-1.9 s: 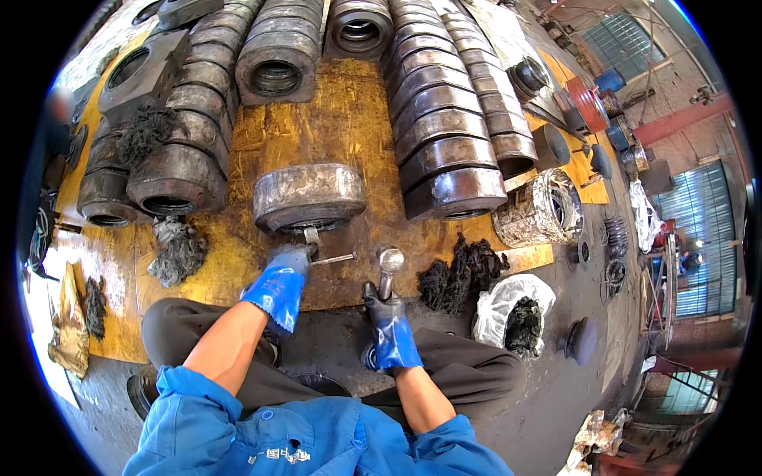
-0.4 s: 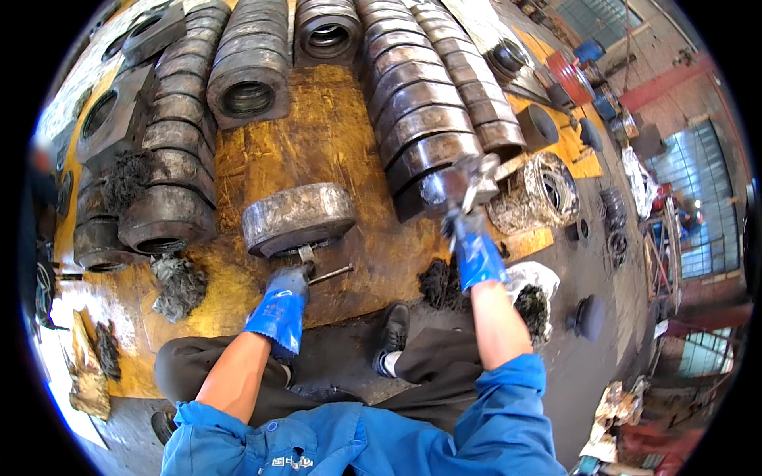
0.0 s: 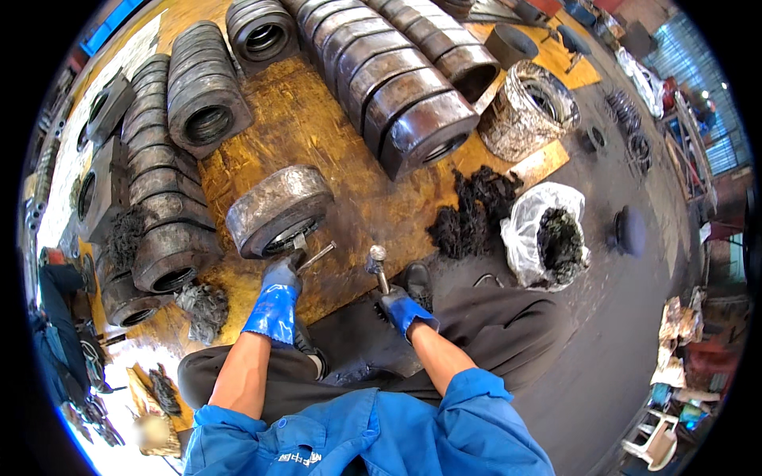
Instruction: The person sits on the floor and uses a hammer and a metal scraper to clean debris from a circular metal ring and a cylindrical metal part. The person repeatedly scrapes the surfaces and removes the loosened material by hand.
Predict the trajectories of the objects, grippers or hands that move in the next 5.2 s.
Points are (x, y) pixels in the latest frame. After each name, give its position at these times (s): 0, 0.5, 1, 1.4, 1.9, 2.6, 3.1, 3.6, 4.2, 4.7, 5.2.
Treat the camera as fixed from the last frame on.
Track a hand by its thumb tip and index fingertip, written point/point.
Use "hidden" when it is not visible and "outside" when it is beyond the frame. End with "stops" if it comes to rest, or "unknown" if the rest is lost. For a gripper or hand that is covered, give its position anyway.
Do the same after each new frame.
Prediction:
steel hammer: (380, 268) (382, 274) (366, 221) (333, 124) (354, 234) (354, 278) (366, 282) (346, 271) (357, 280) (356, 295) (365, 304)
left hand: (294, 272)/(302, 255) (288, 273)/(299, 255) (292, 277)/(302, 256) (292, 283)/(299, 255) (294, 274)/(302, 256) (307, 262)/(311, 256) (304, 266)/(308, 260) (304, 267)/(308, 260) (300, 268)/(305, 257) (300, 271)/(306, 259) (306, 273)/(309, 265)
right hand: (374, 289)/(377, 299) (376, 293)/(374, 305) (365, 243)/(368, 252) (329, 146)/(336, 147) (357, 256)/(360, 264) (340, 298)/(347, 302) (351, 296)/(350, 285) (339, 294)/(340, 292) (347, 299)/(345, 292) stops

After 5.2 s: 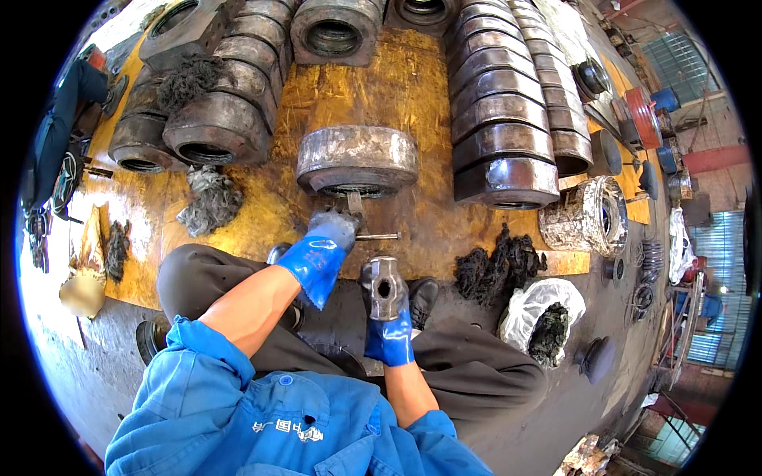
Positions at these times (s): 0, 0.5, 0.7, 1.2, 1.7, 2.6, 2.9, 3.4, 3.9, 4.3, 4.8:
steel hammer: (383, 292) (375, 259) (384, 272) (375, 267) (371, 259) (452, 217) (514, 239) hidden hidden hidden hidden
flat metal scraper with T-handle: (355, 205) (351, 204) (357, 204) (354, 202) (353, 201) (350, 197) (353, 198) (345, 200) (378, 217) (431, 236) (451, 117)
left hand: (345, 231)/(350, 225) (342, 232)/(350, 221) (347, 230)/(358, 220) (345, 228)/(355, 218) (345, 228)/(356, 218) (343, 222)/(347, 210) (345, 221)/(349, 213) (337, 220)/(343, 212) (380, 210)/(381, 198) (415, 215)/(421, 195) (284, 91)/(282, 80)
right hand: (371, 272)/(367, 267) (364, 276)/(365, 270) (370, 275)/(369, 271) (363, 269)/(360, 263) (363, 271)/(359, 269) (445, 234)/(454, 225) (536, 256)/(537, 251) (473, 337)/(477, 337) (495, 231)/(496, 217) (433, 238)/(444, 229) (473, 120)/(469, 127)

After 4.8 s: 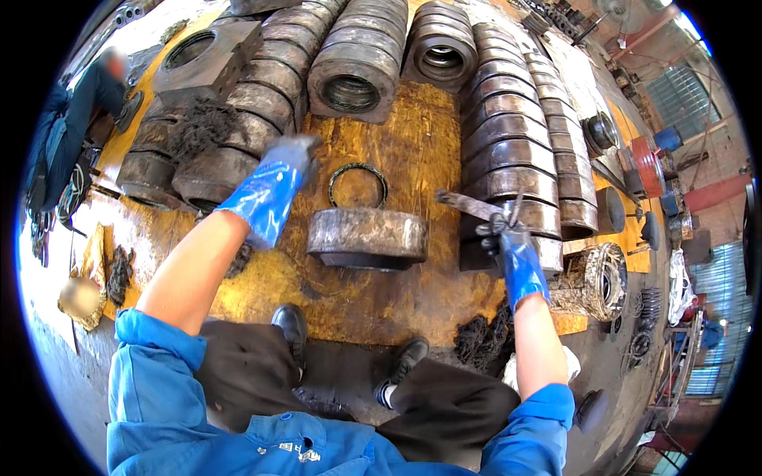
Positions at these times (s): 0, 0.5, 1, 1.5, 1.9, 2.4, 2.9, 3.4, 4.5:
flat metal scraper with T-handle: (474, 207) (437, 219) (418, 211) (387, 168) (380, 175) (420, 180) (431, 208) (425, 208) (392, 173)
thin greasy metal ring: (358, 190) (358, 190) (367, 187) (351, 168) (335, 169) (324, 171) (327, 114) (288, 95) (266, 93)
left hand: (312, 163)/(311, 148) (336, 205)/(342, 186) (334, 213)/(336, 189) (354, 181)/(339, 179) (330, 174)/(313, 174) (316, 171)/(311, 177) (295, 147)/(294, 148) (260, 137)/(263, 128) (246, 129)/(253, 122)
right hand: (495, 213)/(490, 219) (450, 221)/(446, 224) (437, 214)/(435, 218) (402, 167)/(397, 172) (400, 171)/(394, 176) (436, 187)/(431, 191) (453, 225)/(437, 211) (454, 221)/(437, 212) (420, 176)/(412, 176)

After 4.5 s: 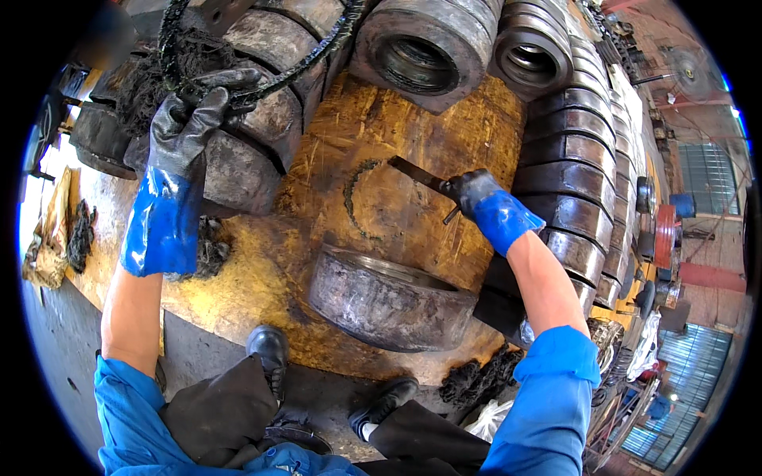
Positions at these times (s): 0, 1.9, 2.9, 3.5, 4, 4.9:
flat metal scraper with T-handle: (426, 178) (396, 171) (408, 232) (392, 220) (400, 187) (393, 174)
thin greasy metal ring: (262, 30) hidden (268, 46) (266, 42) (256, 38) (265, 45)
right hand: (462, 195)/(450, 190) (433, 180)/(428, 177) (452, 237)/(431, 226) (430, 230)/(407, 217) (442, 208)/(421, 195) (434, 181)/(419, 173)

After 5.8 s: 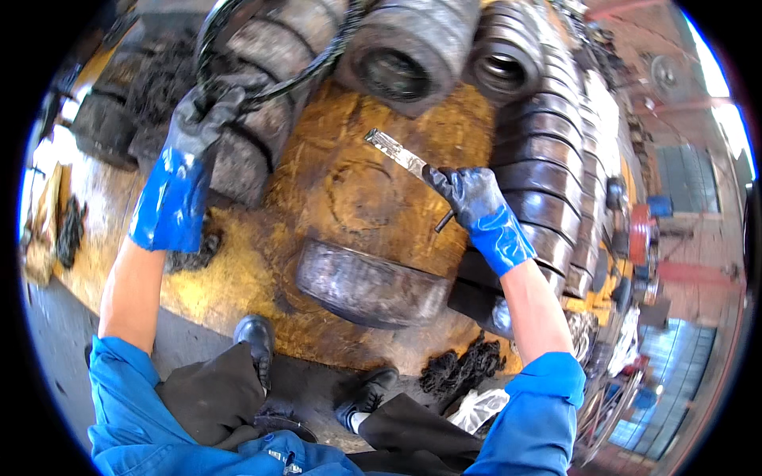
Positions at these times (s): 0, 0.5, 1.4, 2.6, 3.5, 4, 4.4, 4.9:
flat metal scraper with T-handle: (408, 161) (566, 366) (439, 448) (519, 423) (561, 382) (500, 384) (505, 379) (522, 377)
thin greasy metal ring: (280, 36) (282, 4) (421, 69) (537, 210) (534, 295) (601, 259) (596, 281) (556, 284)
left hand: (232, 101)/(238, 87) (204, 63)/(228, 50) (281, 153)/(297, 140) (414, 303)/(443, 264) (413, 375)/(432, 327) (477, 370)/(491, 293) (469, 385)/(490, 313) (451, 365)/(469, 315)
right hand: (455, 189)/(434, 171) (552, 401)/(562, 388) (428, 458)/(430, 451) (517, 441)/(494, 433) (553, 407)/(544, 404) (508, 399)/(492, 401) (512, 391)/(497, 394) (522, 392)/(513, 394)

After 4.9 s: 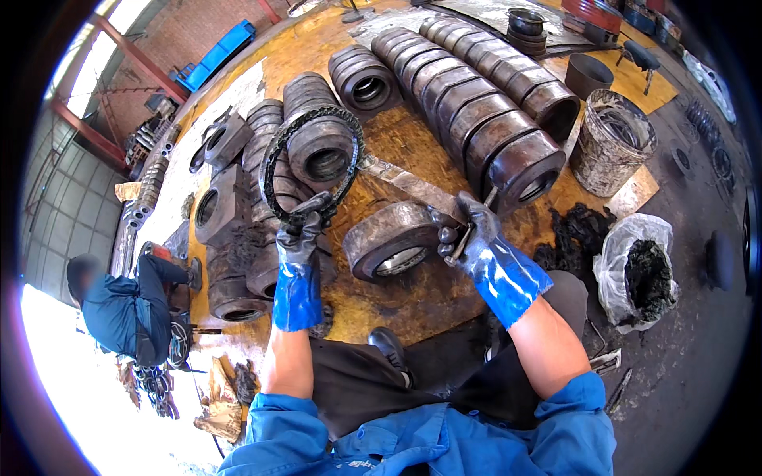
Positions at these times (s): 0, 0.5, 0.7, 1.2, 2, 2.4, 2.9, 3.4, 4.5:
flat metal scraper with T-handle: (417, 188) (427, 182) (429, 179) (421, 176) (357, 235) (419, 170) (397, 185) (417, 169) (384, 203)
thin greasy metal ring: (312, 164) (330, 170) (333, 173) (340, 182) (336, 185) (334, 180) (347, 195) (352, 197) (302, 169)
left hand: (316, 214)/(318, 199) (324, 221)/(326, 206) (328, 224)/(330, 211) (329, 228)/(332, 219) (325, 225)/(330, 221) (321, 221)/(329, 218) (327, 239)/(334, 232) (329, 240)/(339, 232) (295, 213)/(305, 203)
right hand: (462, 195)/(446, 201) (470, 188)/(451, 196) (471, 183)/(452, 193) (459, 182)/(445, 190) (398, 251)/(391, 242) (465, 185)/(452, 191) (444, 194)/(429, 202) (467, 187)/(455, 193) (417, 230)/(413, 226)

